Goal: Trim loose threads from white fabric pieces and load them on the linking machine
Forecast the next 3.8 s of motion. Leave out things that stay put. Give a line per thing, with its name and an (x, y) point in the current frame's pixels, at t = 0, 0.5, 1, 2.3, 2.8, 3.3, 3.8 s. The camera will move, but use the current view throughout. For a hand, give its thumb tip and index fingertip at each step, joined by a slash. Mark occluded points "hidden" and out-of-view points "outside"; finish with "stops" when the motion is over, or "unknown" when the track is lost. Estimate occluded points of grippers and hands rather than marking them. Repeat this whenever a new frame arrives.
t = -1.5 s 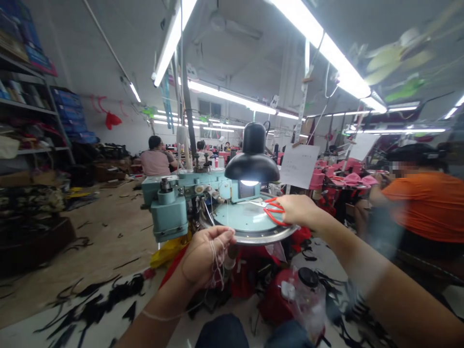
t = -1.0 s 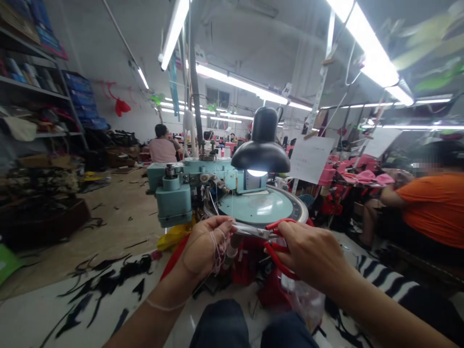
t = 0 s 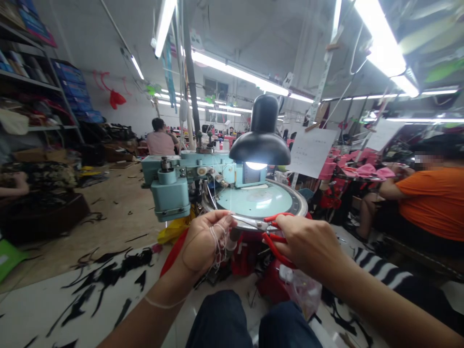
right hand: (269, 235)/(279, 226) (272, 238)/(280, 233) (267, 243)/(276, 229) (262, 236)/(273, 221) (265, 234)/(276, 225) (267, 241)/(280, 225) (255, 235)/(271, 225)

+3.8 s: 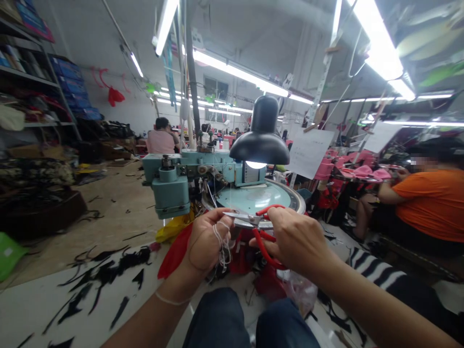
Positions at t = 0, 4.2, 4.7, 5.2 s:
red-handled scissors: (260, 224) (278, 200) stops
white thread: (222, 245) hidden (254, 262) hidden
right hand: (254, 232)/(270, 223) (280, 244)/(274, 251) (264, 271)/(282, 302) (289, 234)/(284, 213)

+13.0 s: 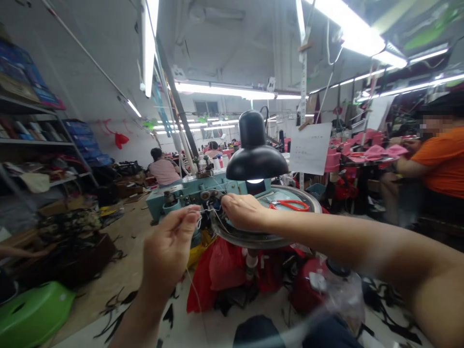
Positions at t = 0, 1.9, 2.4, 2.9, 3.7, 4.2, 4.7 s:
red-handled scissors: (287, 205) (300, 210) (228, 327) outside outside outside outside
white thread: (207, 210) (200, 323) hidden hidden hidden hidden hidden
left hand: (194, 217)/(197, 209) outside outside outside outside outside outside
right hand: (227, 210)/(225, 210) (318, 223)/(317, 217) outside/(238, 341) outside outside outside outside

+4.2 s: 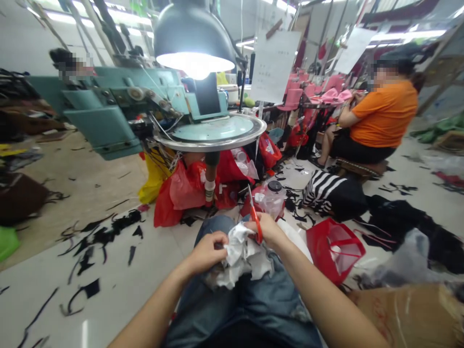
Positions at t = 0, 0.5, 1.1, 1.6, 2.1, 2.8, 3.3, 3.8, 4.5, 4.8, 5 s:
red-handled scissors: (256, 220) (251, 238) (231, 233) (235, 235) (231, 236) (233, 234) (251, 225) (271, 214) (282, 242) (305, 241) (283, 269)
pile of white fabric pieces: (241, 255) (235, 251) (237, 255) (238, 259) (237, 262) (239, 261) (241, 255) (239, 255) (240, 246) (226, 254) (226, 254)
small white fabric piece: hidden hidden hidden hidden hidden hidden hidden hidden hidden (277, 251) (223, 292)
left hand: (230, 253)/(228, 252) (219, 237)/(220, 232) (230, 247)/(232, 247) (233, 246)/(232, 248) (232, 248)/(231, 249) (232, 249)/(232, 243) (234, 249)/(233, 245) (231, 248)/(231, 247) (245, 264)/(251, 263) (264, 271)/(273, 271) (238, 276)/(240, 273)
right hand: (247, 223)/(250, 223) (246, 240)/(248, 237) (234, 239)/(236, 233) (237, 240)/(236, 234) (234, 242)/(236, 237) (231, 239)/(234, 235) (243, 230)/(251, 225) (249, 225)/(257, 218) (275, 248)/(278, 241) (284, 252)/(292, 248) (272, 282)/(277, 271)

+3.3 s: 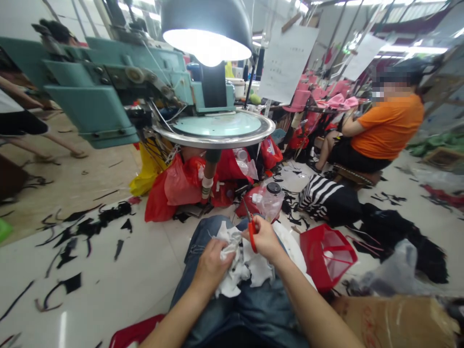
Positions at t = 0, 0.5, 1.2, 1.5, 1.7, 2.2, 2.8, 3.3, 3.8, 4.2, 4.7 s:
red-handled scissors: (252, 229) (278, 221) (282, 248) (311, 251) (287, 282) (241, 267) (243, 312) (235, 302) (229, 297) (239, 280) (237, 259)
pile of white fabric pieces: (239, 260) (238, 261) (241, 253) (230, 265) stops
small white fabric piece: hidden hidden hidden (280, 259) (220, 302) (193, 294) (200, 282) (197, 284) (192, 289) (185, 286) (211, 251)
left hand: (231, 252)/(230, 247) (228, 251)/(228, 250) (244, 271)/(250, 270) (267, 282)/(274, 281) (238, 285)/(238, 281) (207, 265)/(207, 273) (209, 262)/(206, 266) (204, 266)/(201, 266) (203, 272)/(199, 270) (191, 267)/(189, 256) (193, 246)/(203, 234)
right hand: (242, 233)/(251, 229) (253, 232)/(262, 223) (274, 254)/(278, 247) (288, 262)/(295, 257) (275, 295)/(280, 282) (240, 266)/(237, 261) (243, 300)/outside (223, 288)/(235, 336) (214, 284)/(225, 329) (223, 285)/(231, 298) (222, 257)/(225, 249)

